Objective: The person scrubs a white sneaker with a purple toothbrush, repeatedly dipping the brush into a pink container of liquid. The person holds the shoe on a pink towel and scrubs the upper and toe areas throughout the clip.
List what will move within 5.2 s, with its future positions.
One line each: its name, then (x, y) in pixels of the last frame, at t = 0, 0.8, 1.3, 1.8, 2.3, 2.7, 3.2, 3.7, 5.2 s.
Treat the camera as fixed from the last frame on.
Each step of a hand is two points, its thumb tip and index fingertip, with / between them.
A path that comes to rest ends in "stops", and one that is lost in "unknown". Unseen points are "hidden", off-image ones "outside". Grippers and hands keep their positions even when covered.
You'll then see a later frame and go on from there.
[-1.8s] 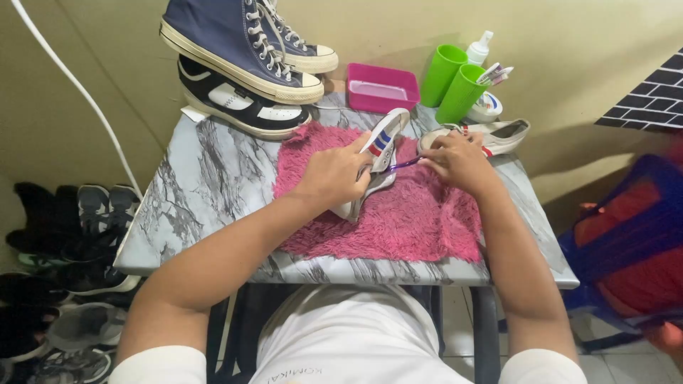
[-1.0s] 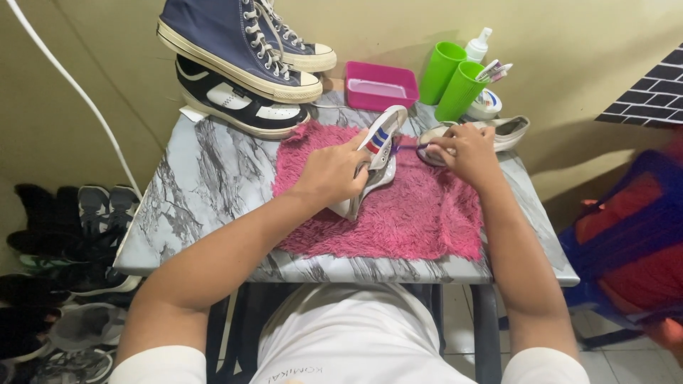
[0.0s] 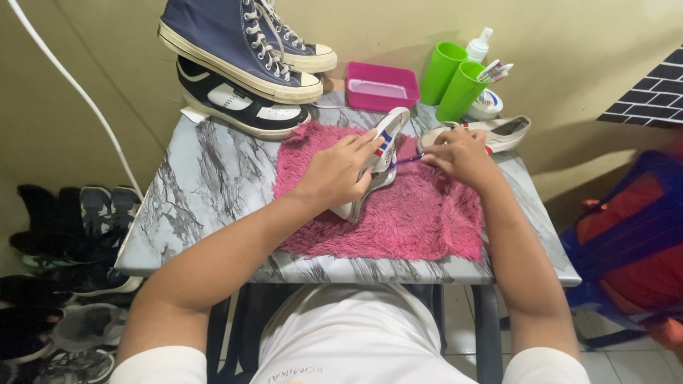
purple toothbrush: (412, 159) (399, 171) (395, 175) (394, 177) (396, 178) (397, 181) (399, 177) (395, 181) (391, 181)
right hand: (426, 160)/(424, 153) (411, 168)/(409, 167) (408, 173)/(406, 169) (408, 174)/(405, 169) (412, 173)/(412, 167) (410, 176)/(408, 169) (414, 173)/(410, 166) (409, 178)/(404, 171) (406, 178)/(402, 173)

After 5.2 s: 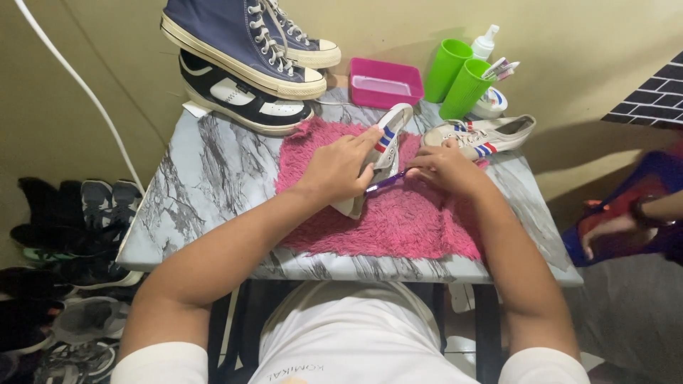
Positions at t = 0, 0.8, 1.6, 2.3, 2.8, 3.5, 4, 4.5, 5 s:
purple toothbrush: (394, 178) (387, 196) (389, 196) (404, 181) (409, 174) (450, 139) (410, 83) (399, 83) (406, 84)
right hand: (409, 176)/(406, 170) (396, 198)/(390, 197) (401, 202)/(397, 203) (419, 187)/(415, 188) (425, 182)/(422, 182) (466, 154)/(462, 152) (423, 92)/(421, 90) (409, 87)/(415, 82) (419, 92)/(425, 94)

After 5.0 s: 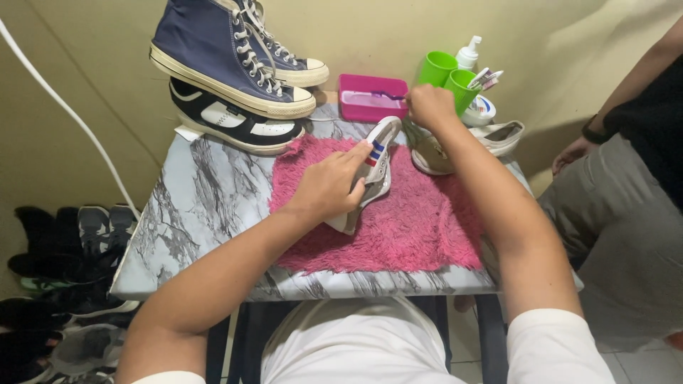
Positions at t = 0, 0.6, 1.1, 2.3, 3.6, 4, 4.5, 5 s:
purple toothbrush: (395, 97) (405, 95) (404, 186) (407, 173) (385, 180) (385, 178) (380, 195) (387, 175)
left hand: (361, 184)/(371, 146) (362, 183)/(369, 146) (359, 184)/(367, 147) (353, 183)/(365, 149) (364, 188)/(368, 178) stops
right hand: (408, 104)/(414, 106) (418, 113)/(416, 109) (423, 188)/(412, 181) (423, 188)/(417, 188) (392, 198)/(397, 185) (395, 200)/(401, 185) (393, 223)/(399, 206) (397, 187)/(400, 185)

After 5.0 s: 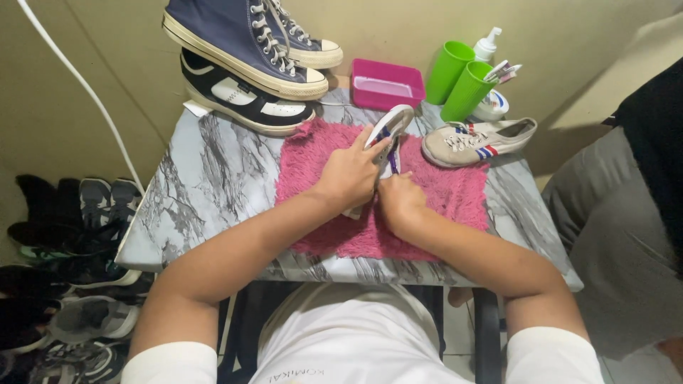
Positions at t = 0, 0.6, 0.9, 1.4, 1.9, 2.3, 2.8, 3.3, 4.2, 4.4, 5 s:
purple toothbrush: (394, 164) (385, 176) (386, 184) (392, 173) (413, 161) (404, 166) (397, 174) (407, 170) (413, 167) (388, 179) (406, 169)
right hand: (403, 177)/(406, 175) (399, 195)/(402, 187) (397, 208)/(402, 195) (402, 194)/(407, 179) (445, 181)/(441, 178) (413, 150)/(428, 154) (413, 157)/(421, 164) (424, 150)/(432, 159) (432, 151)/(439, 157) (402, 160)/(411, 168) (425, 152)/(432, 160)

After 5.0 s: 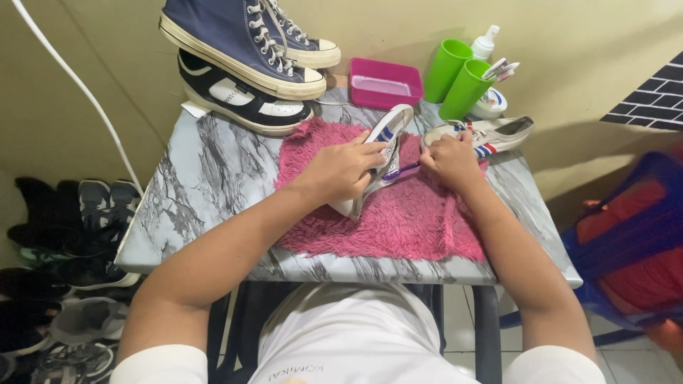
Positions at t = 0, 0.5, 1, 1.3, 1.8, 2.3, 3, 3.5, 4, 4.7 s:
purple toothbrush: (406, 169) (406, 170) (398, 175) (418, 164) (410, 161) (400, 172) (413, 159) (406, 168) (410, 166) (394, 182)
left hand: (362, 173)/(388, 163) (363, 174)/(387, 164) (364, 174)/(387, 165) (362, 173)/(385, 164) (363, 174)/(387, 166) (366, 174)/(387, 166) (366, 174)/(385, 166) (369, 177)/(393, 145) (361, 172)/(384, 127) (360, 172)/(384, 129)
right hand: (425, 151)/(432, 159) (425, 156)/(432, 163) (414, 160)/(423, 166) (438, 147)/(447, 156) (433, 149)/(439, 157) (418, 157)/(426, 166) (433, 151)/(440, 161) (429, 162)/(434, 168) (422, 154)/(433, 171) (407, 193)/(398, 187)

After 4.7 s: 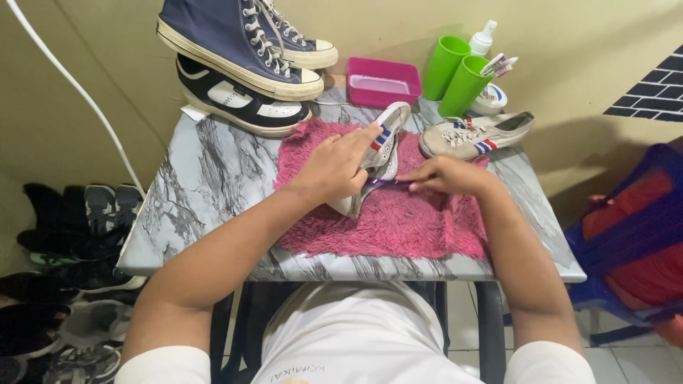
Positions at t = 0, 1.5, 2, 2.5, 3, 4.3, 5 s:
purple toothbrush: (394, 181) (401, 174) (399, 174) (392, 183) (381, 193) (413, 167) (398, 175)
left hand: (359, 172)/(382, 128) (359, 173)/(382, 133) (358, 172)/(382, 132) (357, 173)/(383, 136) (358, 171)/(379, 145) stops
right hand: (407, 192)/(398, 186) (415, 185)/(405, 177) (412, 187)/(403, 179) (406, 196)/(398, 189) (396, 205)/(385, 198) (420, 176)/(413, 169) (414, 185)/(408, 183)

